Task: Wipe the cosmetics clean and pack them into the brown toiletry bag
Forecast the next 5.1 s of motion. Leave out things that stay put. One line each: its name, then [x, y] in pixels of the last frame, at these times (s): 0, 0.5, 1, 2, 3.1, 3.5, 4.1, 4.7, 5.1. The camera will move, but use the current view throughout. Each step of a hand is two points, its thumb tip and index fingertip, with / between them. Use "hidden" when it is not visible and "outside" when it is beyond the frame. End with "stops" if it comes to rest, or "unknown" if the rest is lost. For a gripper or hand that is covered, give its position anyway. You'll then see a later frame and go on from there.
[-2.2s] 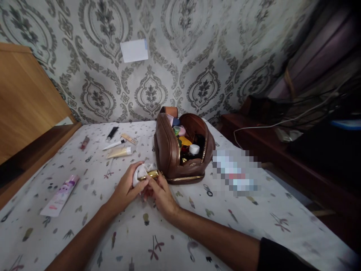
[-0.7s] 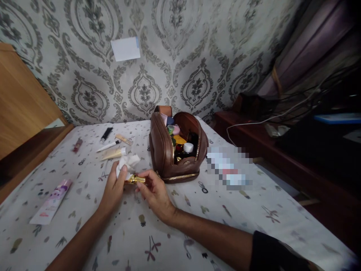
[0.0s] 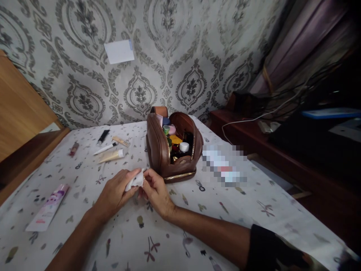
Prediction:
white wipe: [135, 181] [122, 176] [119, 171] [127, 180] [128, 180] [147, 187] [174, 172] stops
gold cosmetic tube: [143, 175] [134, 176] [130, 177] [134, 180] [137, 180] [191, 145] [189, 149] [180, 153] [177, 157]
left hand: [136, 184]/[140, 170] [125, 169]/[126, 172] [123, 167]/[121, 166] [133, 175]/[133, 171] [138, 187]/[134, 184] [148, 184]/[150, 187] [158, 177]/[171, 159] [156, 180]/[170, 163] [157, 181]/[169, 163]
right hand: [137, 177]/[140, 182] [138, 177]/[138, 174] [136, 183]/[135, 178] [136, 184]/[131, 176] [138, 179]/[141, 176] [194, 146]/[197, 137] [191, 145]/[188, 138] [182, 152]/[177, 156] [182, 154]/[180, 162]

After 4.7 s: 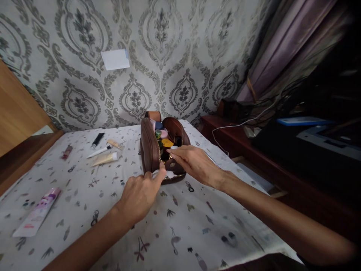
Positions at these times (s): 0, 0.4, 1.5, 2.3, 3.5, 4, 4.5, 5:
white wipe: [167, 175] [167, 175] [161, 180] [166, 177] [92, 171] [70, 158] [70, 152] [125, 196]
gold cosmetic tube: [171, 156] [168, 159] [166, 159] hidden [163, 160] stops
pink lip gloss tube: [67, 152] [67, 152] [67, 152] [67, 152] [67, 152] [83, 160] [102, 168] [122, 177]
left hand: [148, 181]/[161, 165] [149, 183]/[161, 166] [147, 186]/[160, 164] [145, 186]/[160, 167] [89, 165]/[90, 159] [67, 153]/[66, 151] [71, 146]/[70, 148] [122, 197]/[126, 190]
right hand: [172, 154]/[167, 159] [171, 157]/[170, 164] [170, 159]/[166, 161] [162, 163]/[162, 166] [129, 198]/[124, 203] [117, 200]/[110, 202] [118, 198]/[111, 198] [126, 178]/[123, 186]

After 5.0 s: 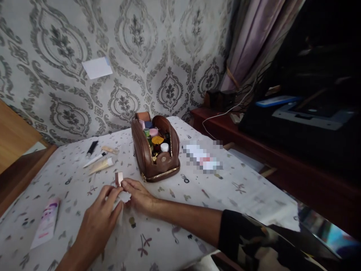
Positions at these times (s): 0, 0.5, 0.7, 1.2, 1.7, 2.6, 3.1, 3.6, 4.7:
white wipe: [122, 197] [116, 194] [107, 193] hidden hidden [96, 185] [117, 184] [117, 187] [103, 182]
pink lip gloss tube: [119, 181] [117, 193] [116, 200] [110, 198] [113, 196] [103, 196] [114, 182] [112, 183] [113, 190]
left hand: [118, 199]/[123, 192] [119, 184]/[117, 181] [109, 182]/[103, 190] unknown
right hand: [120, 180]/[119, 189] [113, 186]/[115, 199] [112, 207]/[113, 204] [111, 210]/[110, 206] [115, 196]/[112, 194] [109, 201]/[110, 200] [118, 185]/[119, 182] [119, 183]/[120, 180] [117, 187]/[114, 184]

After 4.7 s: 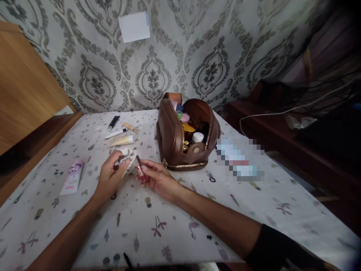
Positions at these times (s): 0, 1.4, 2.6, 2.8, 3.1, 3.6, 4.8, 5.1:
white wipe: [126, 158] [137, 170] [131, 160] [138, 168] [130, 161] [132, 161] [129, 171] [125, 177]
left hand: [129, 159]/[126, 165] [138, 171]/[139, 171] [131, 161]/[131, 162] [139, 171]/[138, 173] [131, 160]/[130, 162] [132, 163]/[131, 166] [135, 164]/[133, 177] [132, 161]/[129, 172]
right hand: [142, 166]/[137, 162] [144, 163]/[141, 159] [142, 166]/[138, 165] [144, 164]/[141, 162] [141, 168]/[139, 169] [139, 170]/[137, 166] [136, 172]/[143, 166] [137, 178]/[146, 165]

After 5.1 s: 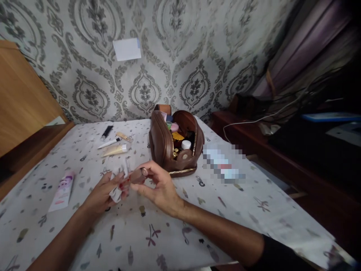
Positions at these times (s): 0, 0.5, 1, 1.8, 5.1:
white wipe: [118, 186] [123, 181] [125, 183] [127, 184] [131, 187]
pink lip gloss tube: [134, 178] [191, 141] [187, 144] [185, 152] hidden
left hand: [126, 170]/[122, 181] [131, 173]/[131, 181] [133, 175]/[133, 183] [134, 178]/[136, 185] [138, 182]/[138, 188]
right hand: [131, 184]/[139, 172] [189, 144]/[191, 137] [186, 146]/[185, 149] [186, 150]/[184, 155] unknown

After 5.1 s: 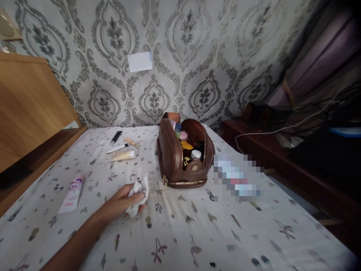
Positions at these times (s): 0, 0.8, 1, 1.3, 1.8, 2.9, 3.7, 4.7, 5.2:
white wipe: [138, 195] [134, 187] [125, 167] [131, 151] [130, 149] hidden [124, 173] [136, 178] [121, 171]
cream tube with white cap: [123, 156] [123, 156] [123, 156] [124, 155] [126, 155] [129, 184] [135, 180] [137, 180] [130, 190]
left hand: [145, 191]/[144, 197] [142, 180]/[142, 187] [133, 163]/[129, 170] [132, 155]/[133, 148] [130, 155]/[131, 148] unknown

